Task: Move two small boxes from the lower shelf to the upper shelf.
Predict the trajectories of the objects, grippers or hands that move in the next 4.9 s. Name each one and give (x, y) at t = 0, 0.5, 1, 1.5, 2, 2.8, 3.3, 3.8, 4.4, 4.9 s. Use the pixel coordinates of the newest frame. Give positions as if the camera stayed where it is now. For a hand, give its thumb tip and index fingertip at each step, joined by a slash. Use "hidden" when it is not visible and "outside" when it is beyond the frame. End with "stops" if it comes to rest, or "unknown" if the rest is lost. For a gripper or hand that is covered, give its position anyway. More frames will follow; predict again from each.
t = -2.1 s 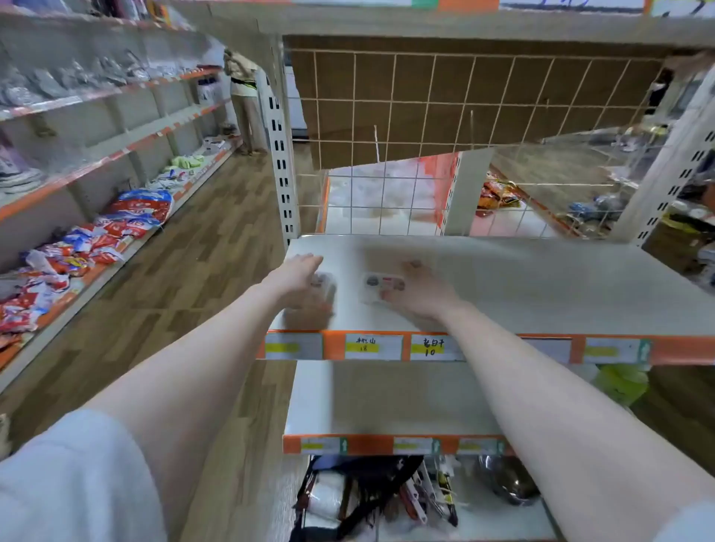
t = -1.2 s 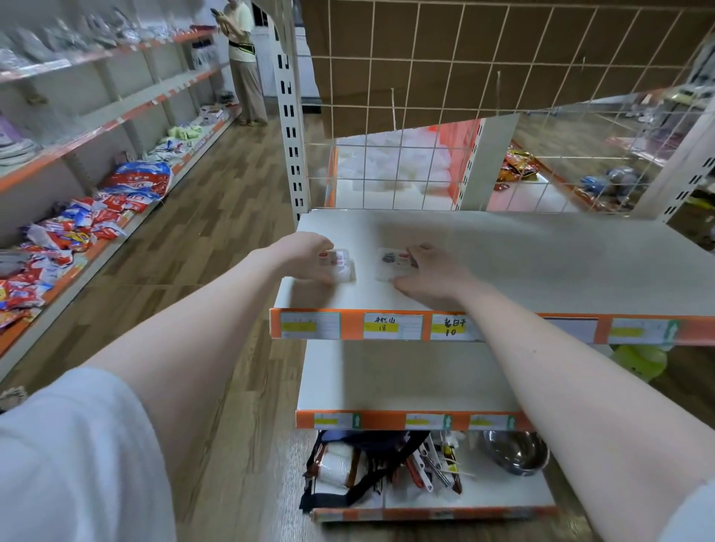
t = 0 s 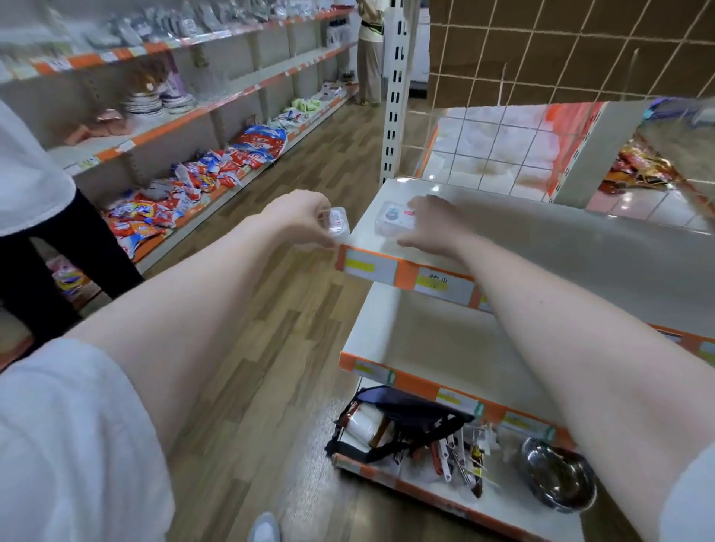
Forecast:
small clear plastic box: (333, 222) (260, 202) (235, 186) (273, 162) (317, 128) (350, 94) (382, 87) (406, 75) (420, 64) (443, 55)
small clear plastic box: (395, 220) (297, 197) (273, 188) (305, 163) (349, 129) (374, 97) (403, 86) (426, 74) (439, 62) (463, 57)
left hand: (338, 243)/(329, 218) (258, 215)/(258, 198) (228, 196)/(233, 183) (268, 168)/(272, 158) (313, 133)/(315, 124) (347, 97)/(350, 91) (378, 90)/(382, 84) (403, 77)/(407, 72) (416, 67)/(420, 64) (439, 58)/(445, 54)
right hand: (399, 238)/(412, 224) (302, 211)/(313, 200) (272, 198)/(285, 189) (304, 171)/(315, 164) (345, 135)/(357, 131) (373, 102)/(381, 99) (399, 90)/(408, 90) (424, 77)/(431, 76) (436, 65)/(444, 65) (461, 62)/(467, 60)

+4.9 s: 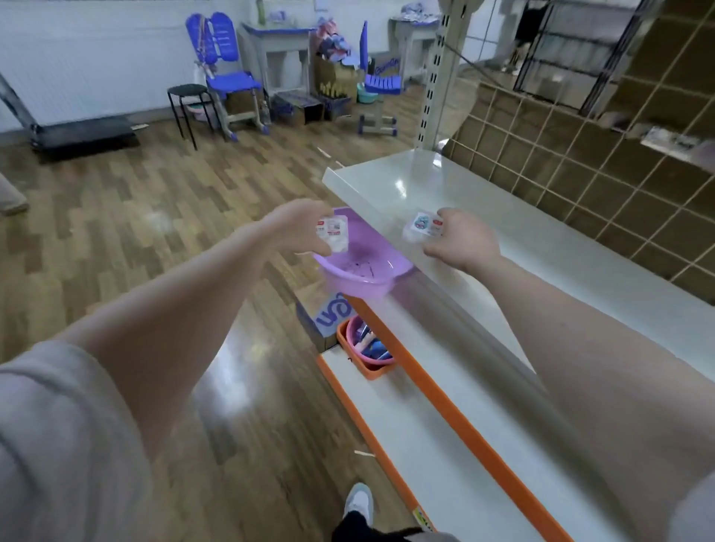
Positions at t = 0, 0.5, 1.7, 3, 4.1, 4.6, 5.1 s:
small clear plastic box: (332, 232) (389, 172) (440, 170) (439, 158) (432, 154) stops
small clear plastic box: (423, 227) (467, 184) (493, 190) (498, 180) (459, 161) (456, 166) (456, 167)
left hand: (328, 251)/(329, 220) (385, 181)/(390, 151) (430, 173)/(451, 155) (434, 160)/(451, 136) (398, 172)/(401, 155) stops
right hand: (429, 246)/(439, 231) (471, 198)/(480, 190) (489, 204)/(513, 198) (496, 199)/(513, 193) (458, 175)/(469, 170) (453, 177)/(466, 174) (450, 179)/(474, 167)

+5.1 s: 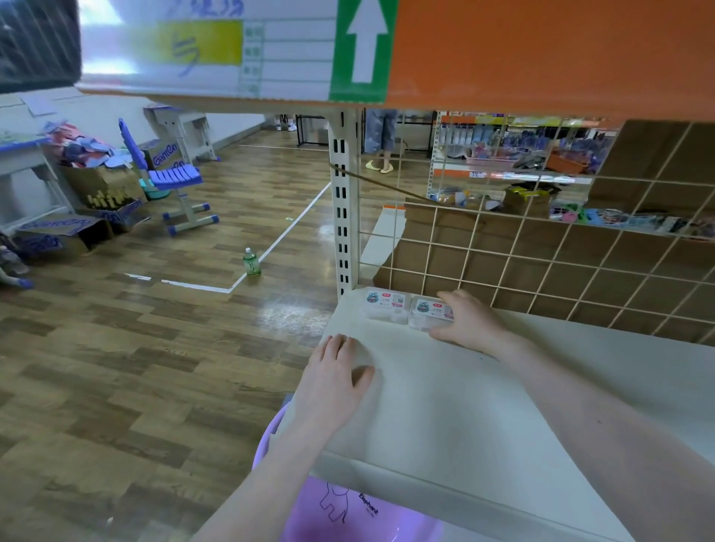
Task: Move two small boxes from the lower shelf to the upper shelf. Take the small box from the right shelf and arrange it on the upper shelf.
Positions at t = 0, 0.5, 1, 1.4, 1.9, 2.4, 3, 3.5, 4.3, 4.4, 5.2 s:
left hand: (368, 361)/(352, 331) (368, 361)/(352, 334) (368, 361)/(352, 335) (407, 370)/(388, 337) outside/(711, 455) outside outside outside outside outside outside
right hand: (430, 329)/(437, 296) (435, 330)/(446, 293) (443, 333)/(457, 289) (550, 383)/(564, 354) outside unknown

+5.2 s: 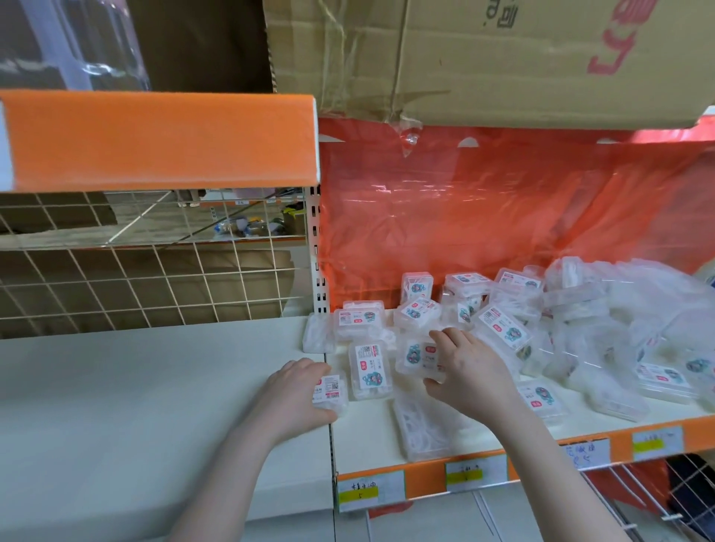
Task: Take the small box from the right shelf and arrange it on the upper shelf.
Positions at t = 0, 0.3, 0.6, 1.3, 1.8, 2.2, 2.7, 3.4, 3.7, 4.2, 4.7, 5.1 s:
small clear plastic box: (327, 391) (312, 395) (284, 431) (100, 532) outside outside outside outside outside outside outside outside
small clear plastic box: (421, 355) (430, 371) (415, 401) (263, 467) outside outside outside outside outside outside outside outside
left hand: (340, 404)/(336, 360) (328, 408)/(317, 357) (304, 444)/(288, 381) outside/(96, 470) outside outside outside outside outside outside outside outside
right hand: (422, 374)/(426, 330) (431, 395)/(437, 345) (426, 441)/(427, 382) (265, 498)/(273, 407) outside outside outside outside outside outside outside outside/(22, 375)

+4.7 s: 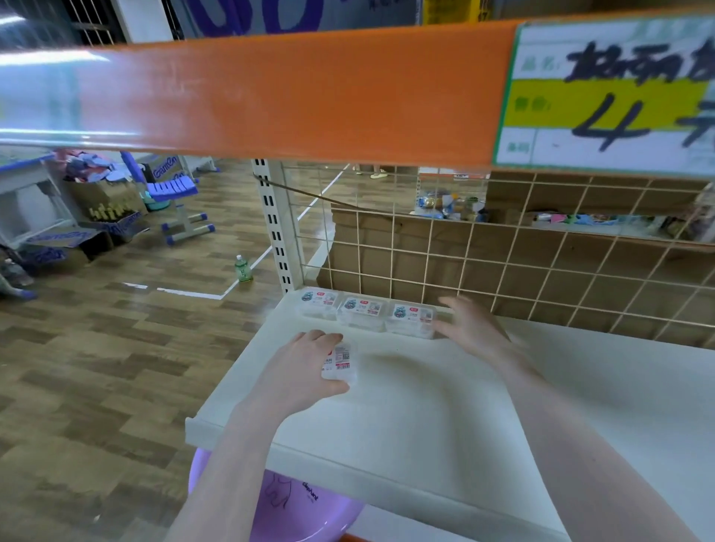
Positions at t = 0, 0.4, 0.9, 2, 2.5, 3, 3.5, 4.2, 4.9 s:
small clear plastic box: (338, 363) (389, 362) (468, 329) (472, 328) (463, 329) stops
left hand: (349, 378)/(343, 328) (398, 378)/(393, 327) (474, 353)/(461, 319) (477, 348)/(467, 311) (462, 363)/(447, 329) (434, 402)/(419, 364) (514, 464)/(497, 412) outside outside
right hand: (430, 319)/(440, 295) (525, 367)/(527, 361) (560, 389)/(555, 377) (559, 389)/(555, 378) (566, 391)/(560, 379) (612, 429)/(612, 404) outside unknown

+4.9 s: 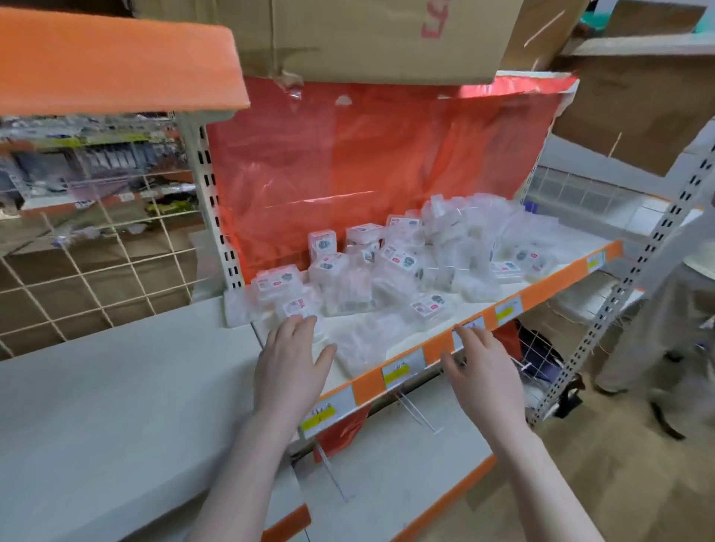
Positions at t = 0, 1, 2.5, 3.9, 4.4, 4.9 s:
small clear plastic box: (297, 310) (298, 312) (290, 315) outside outside outside
small clear plastic box: (400, 262) (395, 252) (393, 248) (141, 485) outside outside
left hand: (330, 337)/(313, 308) (319, 306)/(292, 292) (311, 318)/(286, 311) outside outside outside
right hand: (448, 350)/(458, 324) (399, 261)/(402, 259) (397, 263)/(397, 244) (157, 502)/(157, 465) outside outside

